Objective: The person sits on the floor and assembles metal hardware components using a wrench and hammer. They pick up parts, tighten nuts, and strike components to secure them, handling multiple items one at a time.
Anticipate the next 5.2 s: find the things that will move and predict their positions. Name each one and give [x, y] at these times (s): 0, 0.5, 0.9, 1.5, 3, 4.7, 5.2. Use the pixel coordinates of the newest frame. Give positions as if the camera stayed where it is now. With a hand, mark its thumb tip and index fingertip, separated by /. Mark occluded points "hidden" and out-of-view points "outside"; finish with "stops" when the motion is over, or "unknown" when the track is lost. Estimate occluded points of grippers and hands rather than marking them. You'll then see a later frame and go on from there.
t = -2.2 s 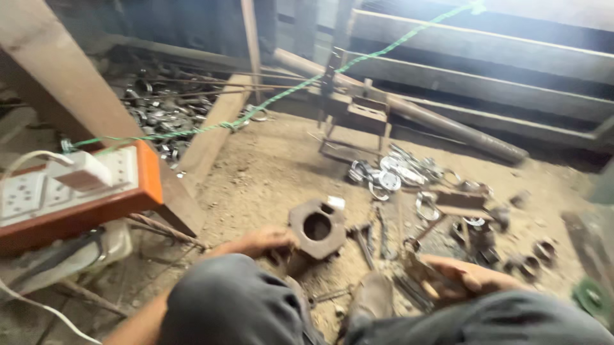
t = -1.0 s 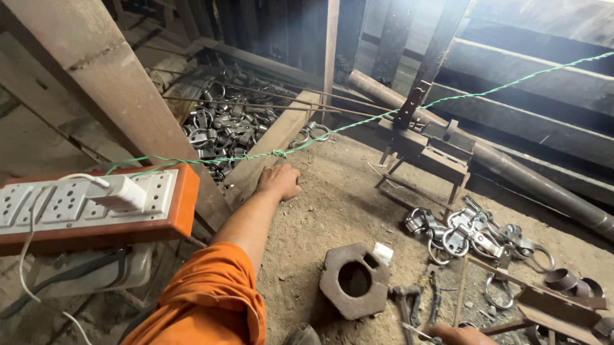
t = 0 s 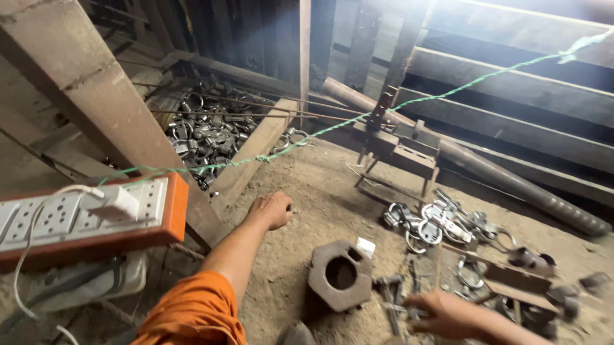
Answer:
slim silver wrench: [398, 309] [407, 303] [402, 326] outside [347, 285] hidden hidden
left hand: [288, 213]/[288, 209] [339, 320]/[328, 306] outside outside outside [209, 168]/[197, 143] [194, 157]/[192, 153]
right hand: [409, 326]/[402, 303] [424, 331]/[405, 295] outside outside [357, 307]/[353, 297] unknown

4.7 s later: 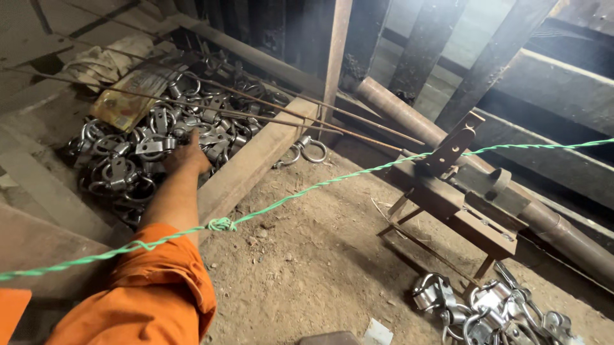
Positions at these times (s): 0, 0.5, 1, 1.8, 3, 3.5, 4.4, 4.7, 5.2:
steel ring hanger with bolted bracket: hidden hidden [198, 124] [291, 318] outside outside outside outside outside
steel ring hanger with bolted bracket: hidden hidden hidden [283, 323] outside stops
left hand: [203, 164]/[193, 127] [186, 145]/[185, 139] [213, 138]/[179, 124] [283, 330]/[287, 288] outside outside outside outside outside

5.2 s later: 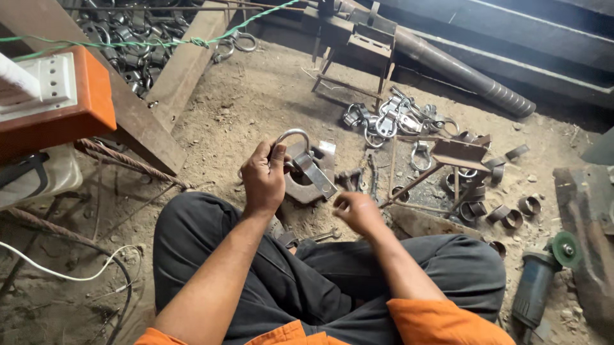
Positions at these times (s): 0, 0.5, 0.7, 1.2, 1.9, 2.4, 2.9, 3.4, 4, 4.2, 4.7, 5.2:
steel ring hanger with bolted bracket: [305, 161] [307, 166] [307, 165] [301, 169] [308, 170] [343, 193] [327, 200] [315, 199] [317, 200] [317, 204] [309, 194] [306, 187]
dark open-ended wrench: [325, 236] [325, 236] [328, 233] [337, 225] [356, 208] [365, 192] [345, 207] [336, 201] [338, 197] [343, 199] [347, 196] [350, 207]
left hand: [282, 144]/[284, 143] [281, 147]/[286, 152] [281, 147]/[287, 154] [275, 151]/[281, 157] [275, 155]/[285, 161] [328, 191]/[333, 188] [310, 177]/[328, 189] [301, 169]/[311, 192] [308, 169]/[319, 195] [315, 172]/[326, 199] [303, 164]/[312, 187] [296, 158]/[305, 181]
right hand: [336, 213]/[337, 205] [324, 233]/[327, 233] [324, 232]/[330, 235] [324, 240]/[328, 239] [347, 216]/[342, 200] [352, 200]/[346, 203] [334, 209]/[329, 200] [334, 205]/[336, 196] [334, 205]/[334, 191] [341, 206]/[339, 192] [345, 201]/[344, 190] [361, 192]/[347, 188]

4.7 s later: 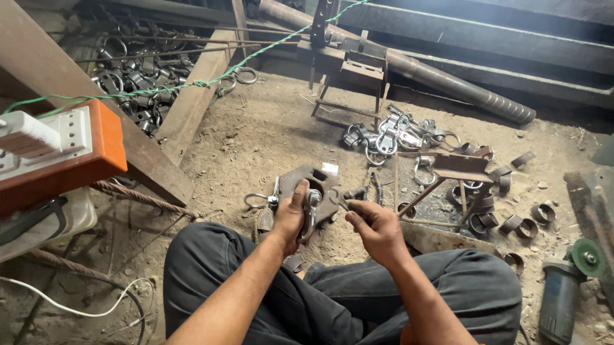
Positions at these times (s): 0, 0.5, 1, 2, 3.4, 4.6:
dark open-ended wrench: [348, 210] [353, 220] [357, 222] [336, 202] [331, 230] [355, 217]
right hand: [347, 215]/[345, 204] [362, 205]/[348, 202] [360, 205]/[351, 202] [365, 207]/[353, 204] [333, 228]/[328, 240] [353, 221]/[361, 238]

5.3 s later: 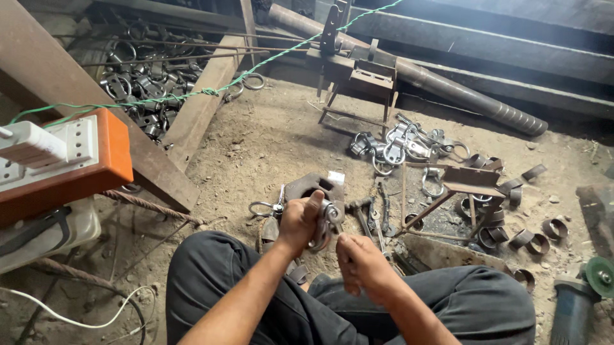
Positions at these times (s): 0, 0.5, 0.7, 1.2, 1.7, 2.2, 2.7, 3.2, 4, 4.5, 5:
steel ring hanger with bolted bracket: [324, 222] [316, 220] [322, 222] [318, 233] [325, 227] [328, 231] [326, 230] [330, 231] stops
dark open-ended wrench: [341, 237] [364, 230] [335, 244] [347, 234] [360, 225] [358, 219] [359, 219] [354, 221] [360, 219] stops
left hand: [321, 195]/[323, 223] [315, 195]/[319, 220] [315, 198]/[315, 222] [324, 204]/[325, 231] [326, 203]/[320, 228] [335, 214]/[317, 231] [334, 210]/[315, 230] [335, 212]/[322, 231] [334, 209]/[323, 229] [310, 202]/[319, 227] [308, 201]/[315, 231]
right hand: [343, 236]/[348, 260] [358, 229]/[362, 250] [341, 236]/[339, 260] [348, 240]/[359, 256] [344, 229]/[342, 234] [346, 222]/[342, 232] [340, 225]/[339, 225] [344, 223]/[339, 227] [348, 221]/[344, 223] [346, 223]/[345, 218] [345, 223]/[344, 217]

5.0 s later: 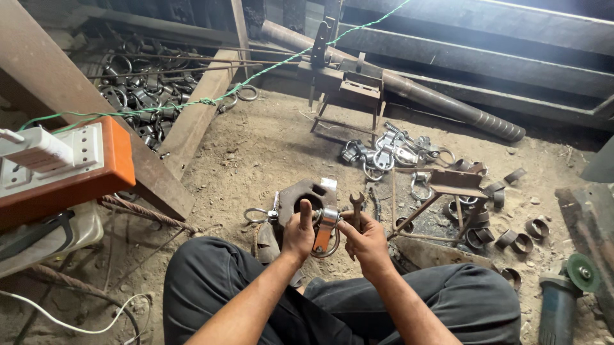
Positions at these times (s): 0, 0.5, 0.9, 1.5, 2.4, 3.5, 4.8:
steel ring hanger with bolted bracket: [326, 230] [325, 230] [325, 231] [324, 231] [319, 222] stops
left hand: [303, 203]/[310, 233] [305, 201]/[314, 231] [306, 201]/[312, 232] [311, 201]/[312, 231] [306, 200]/[321, 212] [306, 199]/[315, 211] [308, 201]/[318, 202]
right hand: [339, 223]/[338, 218] [340, 223]/[339, 218] [341, 223]/[339, 220] [340, 222]/[339, 219] [339, 225]/[331, 217] [350, 224]/[347, 219] [358, 231]/[353, 220]

